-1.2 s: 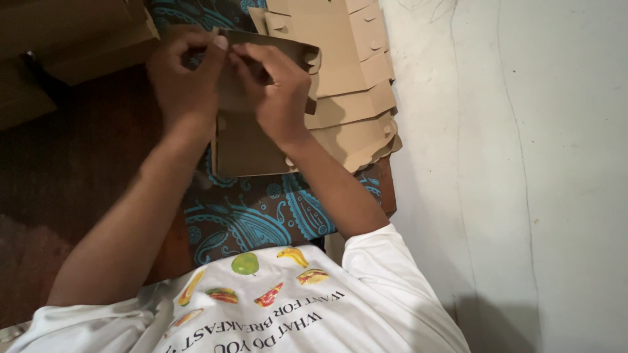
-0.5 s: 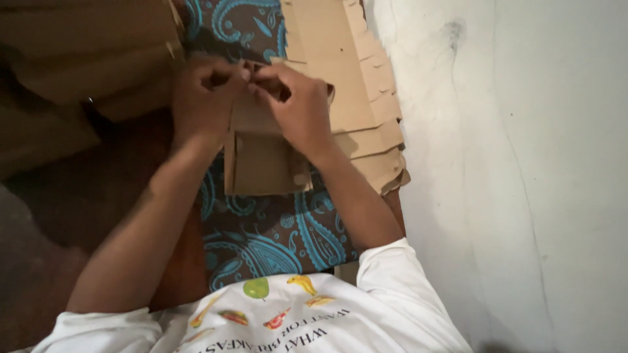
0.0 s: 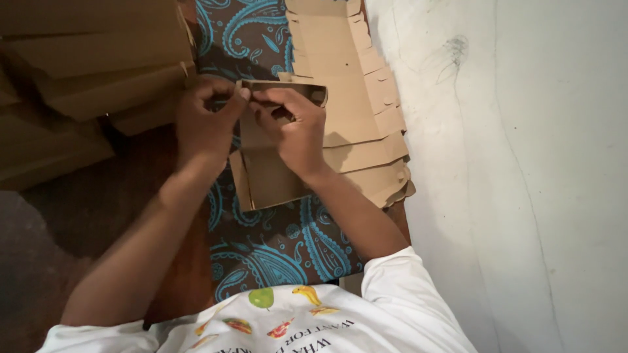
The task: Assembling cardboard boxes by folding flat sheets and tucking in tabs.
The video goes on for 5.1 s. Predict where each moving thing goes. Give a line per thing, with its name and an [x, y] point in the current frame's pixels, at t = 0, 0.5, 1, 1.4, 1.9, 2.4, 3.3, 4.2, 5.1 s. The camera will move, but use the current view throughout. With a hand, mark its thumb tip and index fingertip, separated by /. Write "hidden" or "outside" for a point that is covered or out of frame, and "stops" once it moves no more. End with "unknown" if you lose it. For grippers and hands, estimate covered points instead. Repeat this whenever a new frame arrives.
left hand: [240, 88]/[239, 92] [242, 91]/[237, 92] [255, 100]/[248, 102] [254, 102]/[248, 102] [253, 101]/[247, 104] [244, 94]/[244, 100] [261, 104]/[255, 99] [267, 108]/[246, 98] [257, 92]/[236, 80]
right hand: [255, 106]/[256, 94] [255, 106]/[256, 99] [267, 109]/[265, 101] [263, 109]/[263, 103] [262, 105]/[265, 100] [256, 105]/[258, 98] [272, 100]/[274, 90] [270, 104]/[272, 95] [315, 124]/[317, 75]

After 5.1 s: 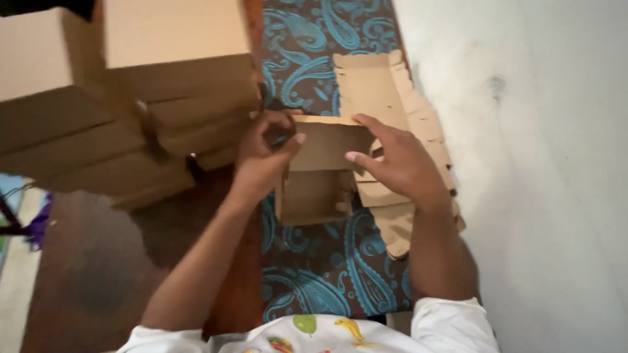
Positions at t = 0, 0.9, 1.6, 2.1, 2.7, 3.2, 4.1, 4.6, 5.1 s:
small brown cardboard box: [317, 169] [323, 170] [321, 167] [316, 175] [311, 185] stops
left hand: [303, 133]/[287, 124] [290, 126]/[278, 125] [289, 134]/[280, 124] [277, 169]/[278, 137] [286, 217]/[283, 193] [278, 208]/[277, 190] [275, 210]/[278, 199] [285, 218]/[277, 199] [287, 222]/[281, 199]
right hand: [353, 158]/[354, 116] [362, 140]/[361, 112] [359, 147]/[356, 114] [364, 175]/[345, 148] [341, 213]/[333, 191] [335, 216]/[331, 192] [336, 216]/[332, 197] [333, 215]/[337, 196] [335, 216]/[339, 198]

